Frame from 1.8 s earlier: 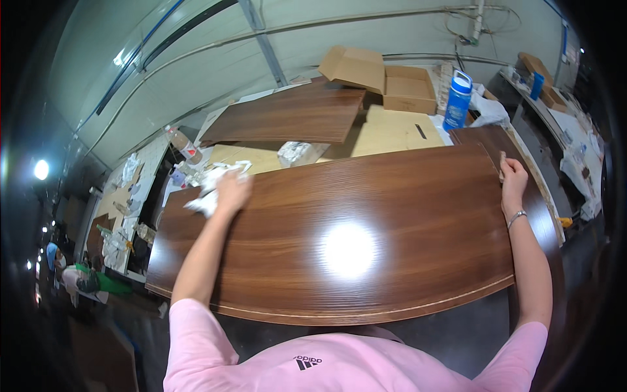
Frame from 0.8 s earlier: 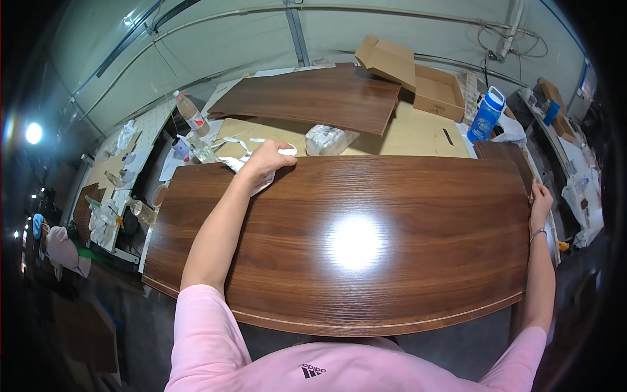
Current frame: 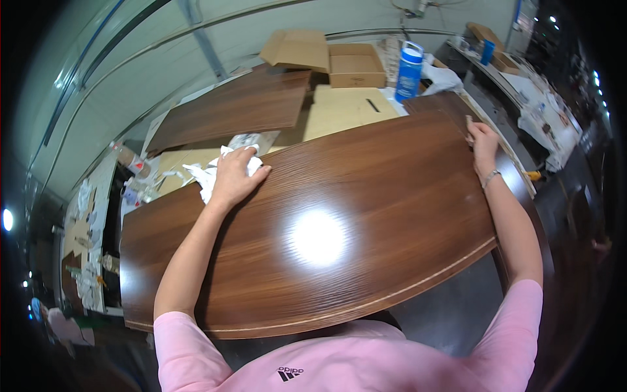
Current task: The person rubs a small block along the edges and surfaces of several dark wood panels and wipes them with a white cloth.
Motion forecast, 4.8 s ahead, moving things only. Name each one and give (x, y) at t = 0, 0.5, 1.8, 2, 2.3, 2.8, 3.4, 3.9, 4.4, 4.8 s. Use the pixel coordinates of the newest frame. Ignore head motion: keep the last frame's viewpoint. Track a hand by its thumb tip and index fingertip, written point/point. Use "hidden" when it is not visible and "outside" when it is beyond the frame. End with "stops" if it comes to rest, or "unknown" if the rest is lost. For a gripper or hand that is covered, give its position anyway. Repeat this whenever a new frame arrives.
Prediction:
white cloth: (214, 174) (346, 143) (348, 139) (354, 138) (386, 109) (416, 111) (366, 152) stops
small sanding block: (469, 125) (458, 118) (456, 145) (487, 197) (514, 209) (509, 217) (457, 134) (490, 203) (481, 254) (496, 247)
large dark wood panel: (318, 230) (385, 201) (398, 198) (400, 196) (406, 195) (434, 198) (400, 205) (403, 206) (397, 214) (392, 218)
left hand: (266, 169)/(254, 151) (394, 169)/(383, 143) (381, 161)/(375, 144) (385, 162)/(381, 140) (426, 118)/(426, 113) (442, 127)/(449, 121) (373, 154)/(374, 139) (375, 152)/(377, 137) (374, 150)/(377, 135) (378, 154)/(382, 136)
right hand: (468, 119)/(466, 128) (460, 121)/(457, 117) (461, 151)/(455, 142) (491, 200)/(486, 191) (512, 218)/(510, 201) (509, 225)/(510, 213) (461, 141)/(456, 131) (493, 209)/(489, 196) (480, 262)/(491, 242) (490, 252)/(502, 238)

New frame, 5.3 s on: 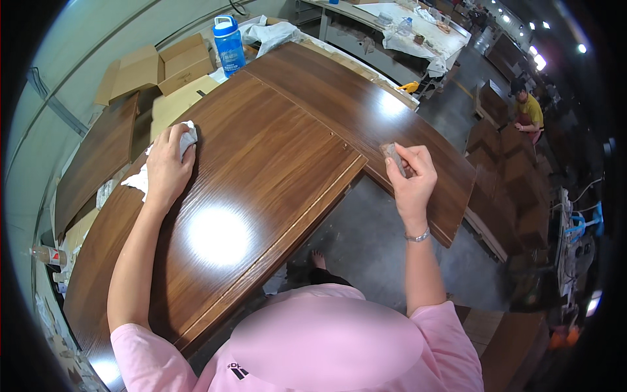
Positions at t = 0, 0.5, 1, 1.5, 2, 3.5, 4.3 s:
white cloth: (167, 157) (168, 153) (170, 150) (343, 162) (297, 143) (91, 254) (96, 287)
small sanding block: (394, 157) (317, 223) (324, 233) (487, 240) (464, 234) (268, 261) (268, 247)
large dark wood panel: (201, 216) (200, 214) (199, 212) (186, 204) stops
right hand: (386, 162)/(392, 147) (314, 231)/(315, 214) (320, 238)/(326, 226) (492, 232)/(492, 225) (466, 232)/(466, 227) (264, 262)/(268, 254) (265, 253)/(265, 246)

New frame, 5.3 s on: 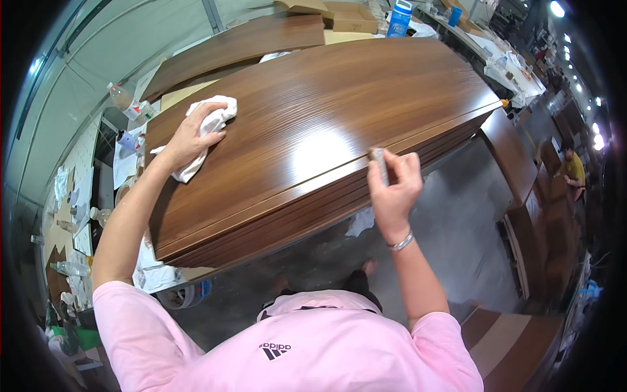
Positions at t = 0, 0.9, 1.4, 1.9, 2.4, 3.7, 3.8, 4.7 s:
white cloth: (206, 127) (214, 125) (208, 126) (204, 129) (211, 132) (254, 131) (258, 129) (321, 183)
small sanding block: (379, 163) (179, 247) (295, 192) (407, 146) (244, 230) (157, 181) (168, 211) hidden
left hand: (221, 137)/(224, 109) (241, 128)/(244, 102) (231, 134)/(235, 107) (225, 134)/(229, 109) (234, 138)/(235, 105) (156, 197)/(154, 181) (165, 223)/(165, 210) (151, 237)/(148, 228)
right hand: (375, 165)/(383, 155) (188, 256)/(184, 243) (295, 198)/(299, 191) (402, 146)/(408, 146) (250, 233)/(249, 219) (226, 157)/(226, 132) (231, 155)/(231, 131) (315, 199)/(307, 181)

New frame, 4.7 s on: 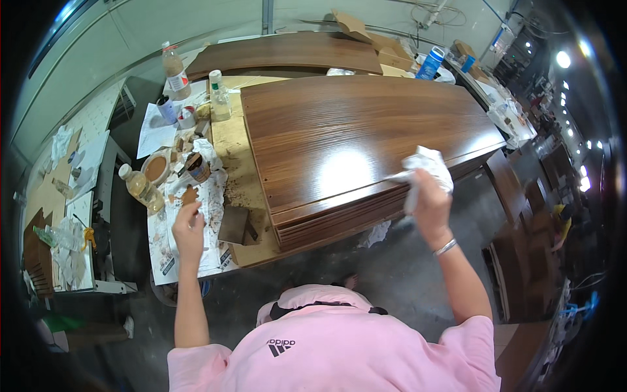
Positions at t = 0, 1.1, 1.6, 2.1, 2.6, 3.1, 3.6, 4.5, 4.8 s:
white cloth: (425, 174) (409, 148) (389, 154) (491, 146) (475, 151) (452, 130) (484, 140) (447, 108) (415, 140)
large dark wood panel: (362, 132) (362, 132) (362, 132) (362, 132) (362, 132) (362, 132) (362, 132) (398, 136) (368, 152)
left hand: (200, 216)/(198, 206) (326, 118)/(329, 106) (309, 119)/(317, 108) (290, 115)/(299, 104) (295, 111)/(300, 105) (449, 144)/(442, 109) (485, 157)/(481, 145) (450, 126)/(449, 115) (423, 158)/(416, 144)
right hand: (416, 187)/(416, 172) (400, 166)/(398, 154) (370, 183)/(376, 164) (484, 150)/(483, 152) (466, 155)/(467, 144) (465, 117)/(463, 103) (497, 143)/(499, 140) (490, 136)/(488, 134) (460, 97)/(459, 88)

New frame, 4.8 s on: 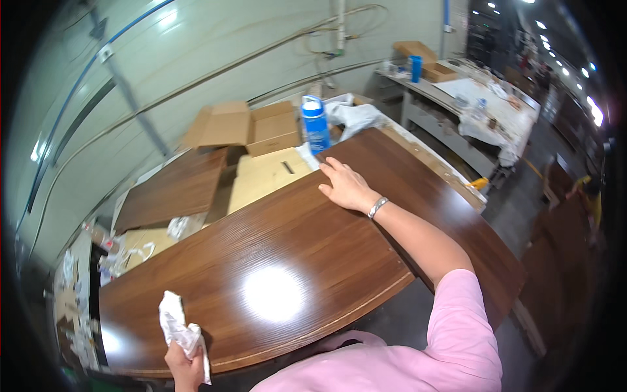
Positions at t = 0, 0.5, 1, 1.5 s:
white cloth: (182, 331) outside (186, 386) (186, 380)
large dark wood panel: (265, 274) (262, 281) (266, 273) (301, 270)
left hand: (195, 350)/(186, 335) outside/(185, 388) (176, 380)/(179, 372) (193, 383)/(199, 374)
right hand: (322, 188)/(323, 167) (315, 197)/(321, 186) (353, 190)/(355, 191) (444, 215)/(446, 215)

